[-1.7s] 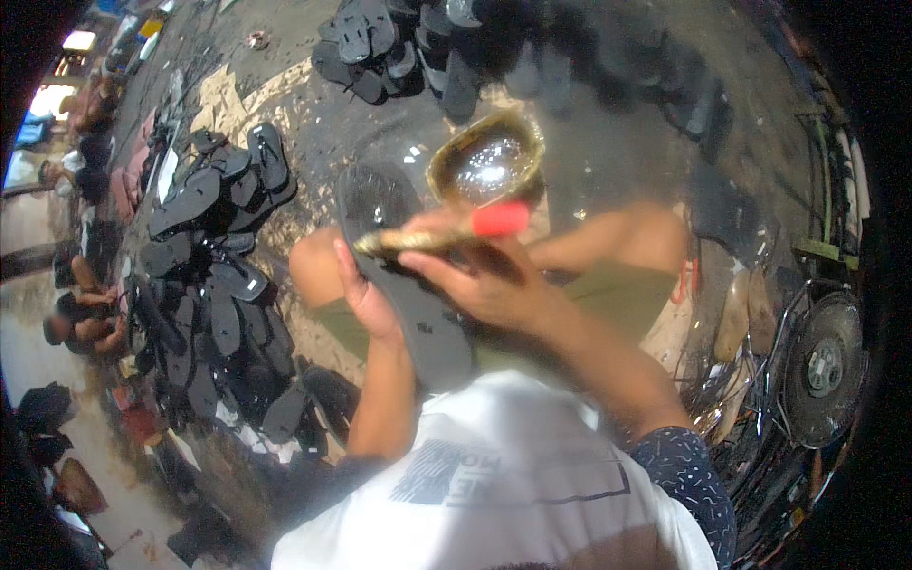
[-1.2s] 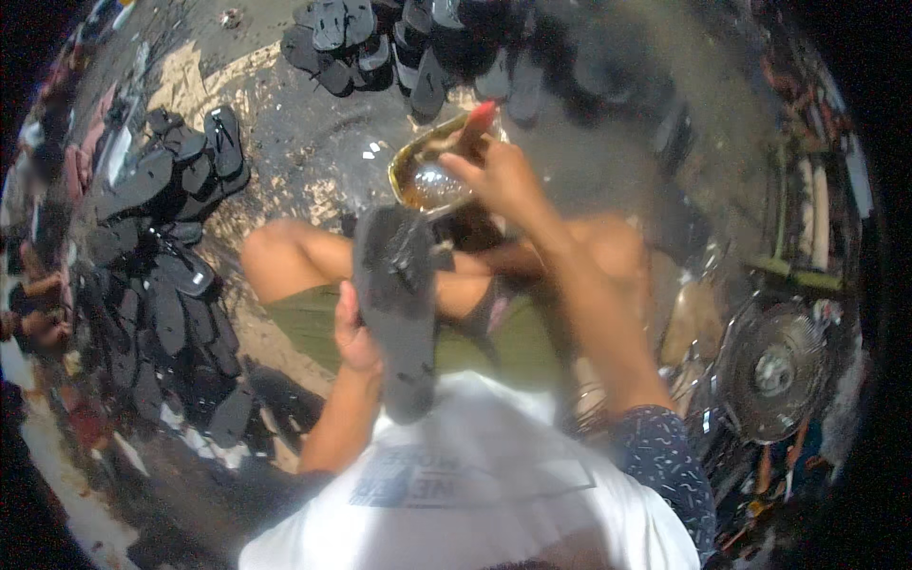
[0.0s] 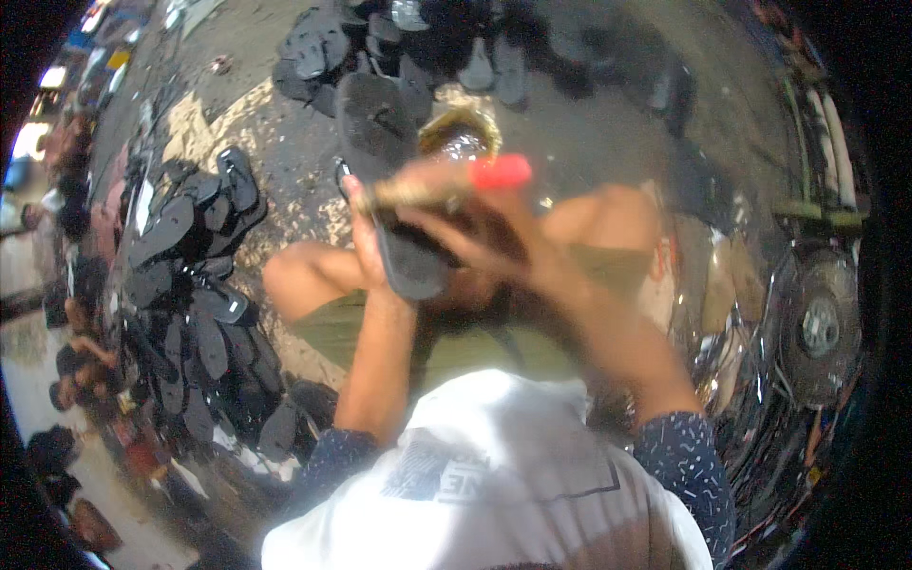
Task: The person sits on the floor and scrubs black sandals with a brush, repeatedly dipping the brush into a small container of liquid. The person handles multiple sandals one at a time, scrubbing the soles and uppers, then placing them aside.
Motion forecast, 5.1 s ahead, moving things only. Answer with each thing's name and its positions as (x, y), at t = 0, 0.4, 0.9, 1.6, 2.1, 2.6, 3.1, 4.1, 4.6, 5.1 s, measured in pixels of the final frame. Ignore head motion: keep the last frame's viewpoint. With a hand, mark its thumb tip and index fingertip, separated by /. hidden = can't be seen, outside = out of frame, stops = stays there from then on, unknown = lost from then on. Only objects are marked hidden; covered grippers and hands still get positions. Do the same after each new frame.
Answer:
wooden brush with red tip: (442, 184) (495, 252) (733, 217) (571, 87) (445, 159) (624, 87) (634, 92) (430, 156) (546, 108) (449, 217)
black sandal: (390, 185) (421, 154) hidden hidden hidden hidden hidden hidden hidden hidden
black sandal: hidden hidden hidden (215, 331) (254, 299) (272, 305) (245, 244) (404, 334) (351, 196) (386, 179)
left hand: (343, 184)/(395, 158) (394, 152)/(435, 145) (512, 21)/(518, 27) (229, 327)/(200, 318) (260, 330)/(258, 321) (288, 308)/(225, 310) (265, 270)/(250, 255) (353, 341)/(400, 307) (313, 217)/(356, 194) (342, 179)/(394, 157)
right hand: (414, 229)/(403, 205) (465, 295)/(453, 272) (693, 209)/(703, 192) (544, 99)/(550, 104) (464, 163)/(447, 147) (602, 99)/(601, 87) (616, 90)/(611, 82) (443, 168)/(435, 152) (503, 141)/(504, 134) (421, 236)/(415, 211)

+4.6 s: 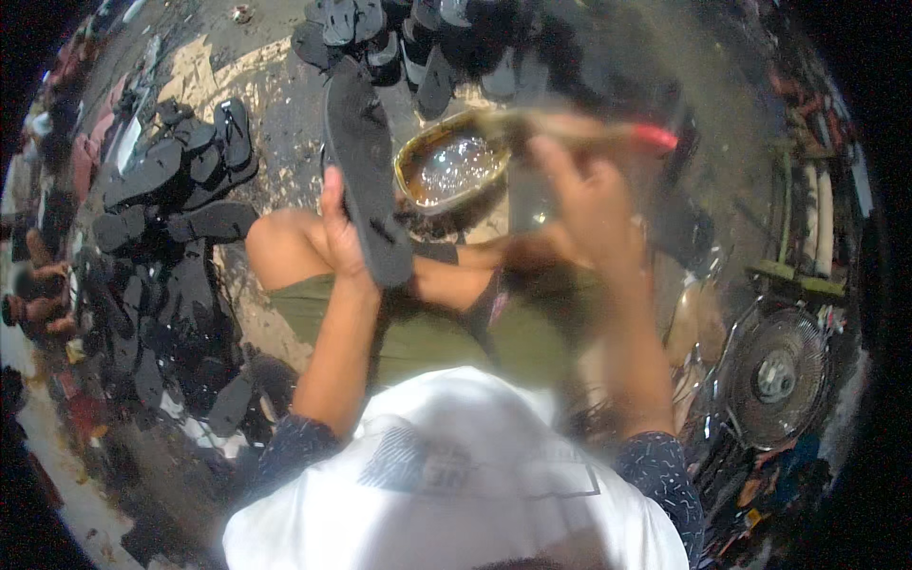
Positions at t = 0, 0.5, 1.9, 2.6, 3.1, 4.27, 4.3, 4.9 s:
wooden brush with red tip: (577, 131) (473, 211) (698, 186) (470, 138) (648, 114) (467, 136) (479, 118) (477, 144)
black sandal: (365, 171) (409, 161) hidden hidden hidden hidden hidden hidden
black sandal: hidden hidden hidden (286, 264) (286, 262) (360, 299) (351, 296) (382, 163)
left hand: (320, 183)/(370, 170) (365, 150)/(423, 141) (201, 182)/(204, 183) (305, 309)/(267, 246) (312, 279)/(248, 228) (316, 320)/(369, 287) (301, 311)/(358, 280) (327, 155)/(386, 123)
right hand: (532, 152)/(530, 145) (440, 224)/(443, 198) (680, 187)/(672, 190) (480, 156)/(473, 138) (625, 109)/(620, 102) (462, 147)/(464, 131) (470, 139)/(471, 123) (433, 189)/(428, 165)

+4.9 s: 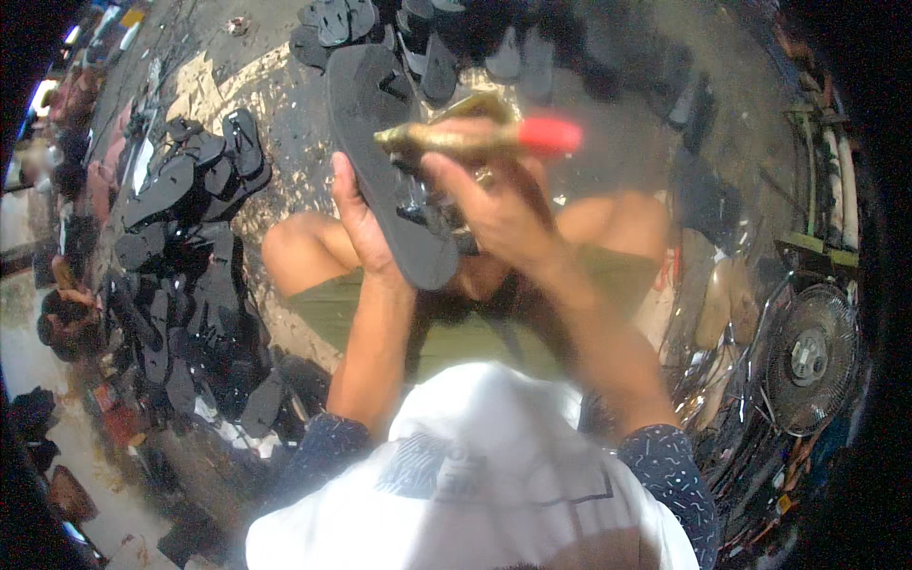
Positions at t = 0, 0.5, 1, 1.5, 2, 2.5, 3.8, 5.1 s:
wooden brush with red tip: (477, 138) (474, 255) (616, 219) (771, 275) (532, 105) (487, 112) (492, 108) (594, 191)
black sandal: (388, 165) (380, 165) (453, 139) (609, 13) stops
black sandal: hidden hidden hidden hidden (287, 416) (231, 376) hidden hidden
left hand: (328, 165)/(384, 126) (342, 149)/(396, 125) (427, 104)/(470, 108) (514, 33)/(524, 42) (324, 393)/(308, 394) (287, 380)/(246, 389) (299, 312)/(277, 279) (118, 220)/(102, 249)
right hand: (436, 189)/(429, 165) (443, 251)/(424, 240) (572, 249)/(574, 215) (756, 267)/(761, 255) (524, 93)/(507, 102) (486, 100)/(479, 112) (464, 148)/(467, 134) (590, 186)/(585, 178)

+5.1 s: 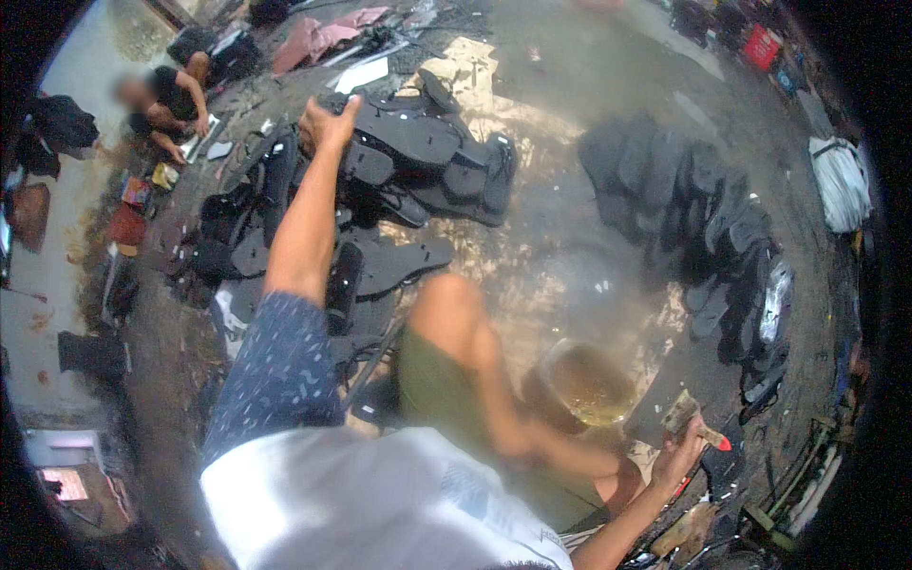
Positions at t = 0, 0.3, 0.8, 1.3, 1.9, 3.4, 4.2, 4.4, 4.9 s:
wooden brush with red tip: (695, 423) (679, 429) (600, 364) (703, 439) (586, 410) (618, 387) (700, 486) (690, 469) (595, 378)
black sandal: (331, 114) (325, 156) (478, 367) (526, 398) (555, 423) (606, 374) (772, 334) stops
black sandal: (399, 135) (399, 135) (399, 135) (399, 135) (399, 135) (399, 135) (399, 135) (419, 132) (458, 251)
left hand: (357, 101)/(310, 100) (330, 156)/(311, 150) (429, 329)/(431, 276) (479, 323)/(507, 316) (518, 334)/(562, 350) (588, 306)/(618, 345) (647, 251)/(643, 257) (472, 144)/(472, 116) (442, 236)/(462, 208)
right hand: (699, 421)/(694, 411) (679, 424)/(671, 418) (590, 374)/(604, 364) (686, 431)/(685, 427) (554, 408)/(568, 396) (595, 388)/(605, 375) (685, 469)/(692, 463) (683, 456)/(692, 450) (592, 387)/(601, 379)

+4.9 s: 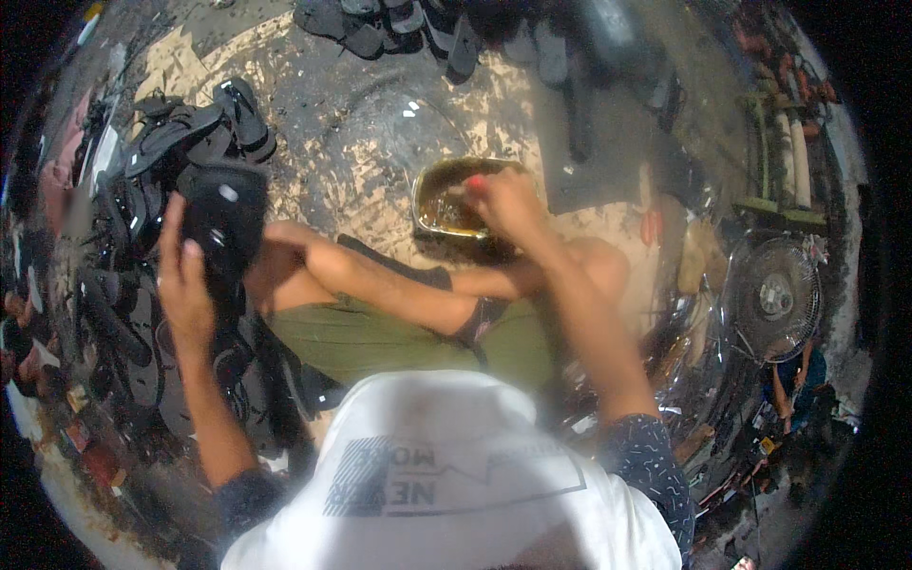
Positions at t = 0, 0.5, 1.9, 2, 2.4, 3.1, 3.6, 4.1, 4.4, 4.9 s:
wooden brush with red tip: (465, 192) (658, 161) (470, 249) (466, 248) (465, 247) (447, 268) (497, 171) (561, 194) (611, 205) (454, 224)
black sandal: (225, 228) (267, 261) (352, 162) (344, 160) (349, 160) (351, 172) (306, 189) (328, 188) (333, 162) (371, 159)
left hand: (187, 240)/(180, 201) (266, 247)/(253, 217) (320, 198)/(355, 173) (331, 195)/(351, 175) (367, 198)/(358, 174) (272, 166)/(300, 118) (238, 189)/(260, 157) (317, 194)/(280, 151) (290, 171)/(325, 111) (316, 149)/(385, 114)
right hand: (470, 202)/(472, 187) (628, 153)/(620, 143) (468, 256)/(437, 240) (462, 259)/(430, 241) (464, 258)/(435, 243) (443, 286)/(417, 270) (482, 188)/(482, 176) (571, 207)/(577, 193) (543, 202)/(535, 184) (417, 248)/(410, 211)

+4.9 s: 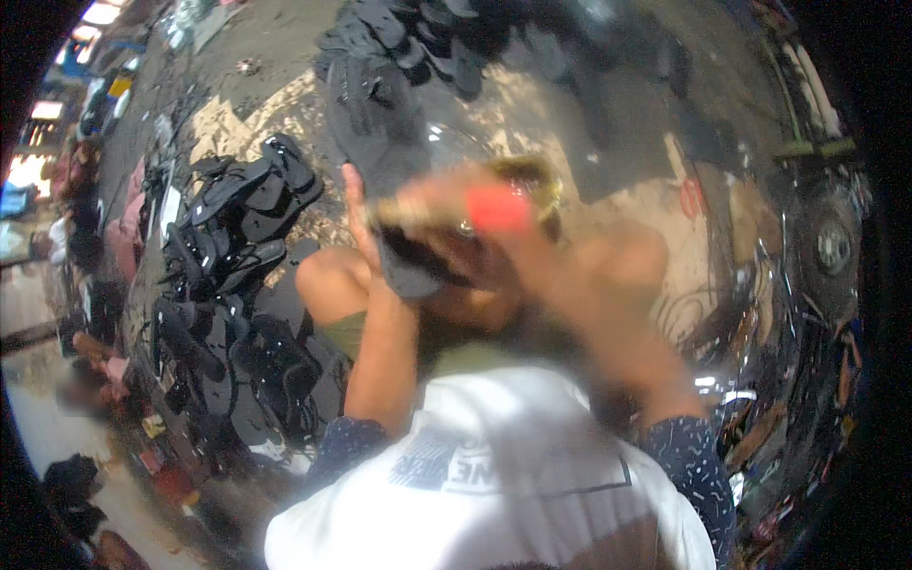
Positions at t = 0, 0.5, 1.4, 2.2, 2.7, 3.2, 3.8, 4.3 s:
wooden brush with red tip: (449, 211) (550, 244) (623, 142) (572, 130) (489, 186) (649, 131) (446, 238) (497, 181)
black sandal: (385, 174) (451, 156) (530, 71) stops
black sandal: hidden hidden hidden (272, 319) (288, 293) (321, 246) (405, 268) (422, 312)
left hand: (339, 173)/(388, 136) (418, 132)/(458, 125) (146, 334)/(133, 355) (300, 327)/(278, 325) (259, 307)/(253, 292) (328, 274)/(322, 242) (333, 248)/(387, 214) (374, 308)/(425, 284)
right hand: (424, 237)/(407, 204) (514, 271)/(504, 239) (603, 148)/(608, 140) (554, 139)/(551, 126) (497, 196)/(502, 179) (619, 132)/(619, 126) (420, 267)/(415, 239) (500, 195)/(503, 177)

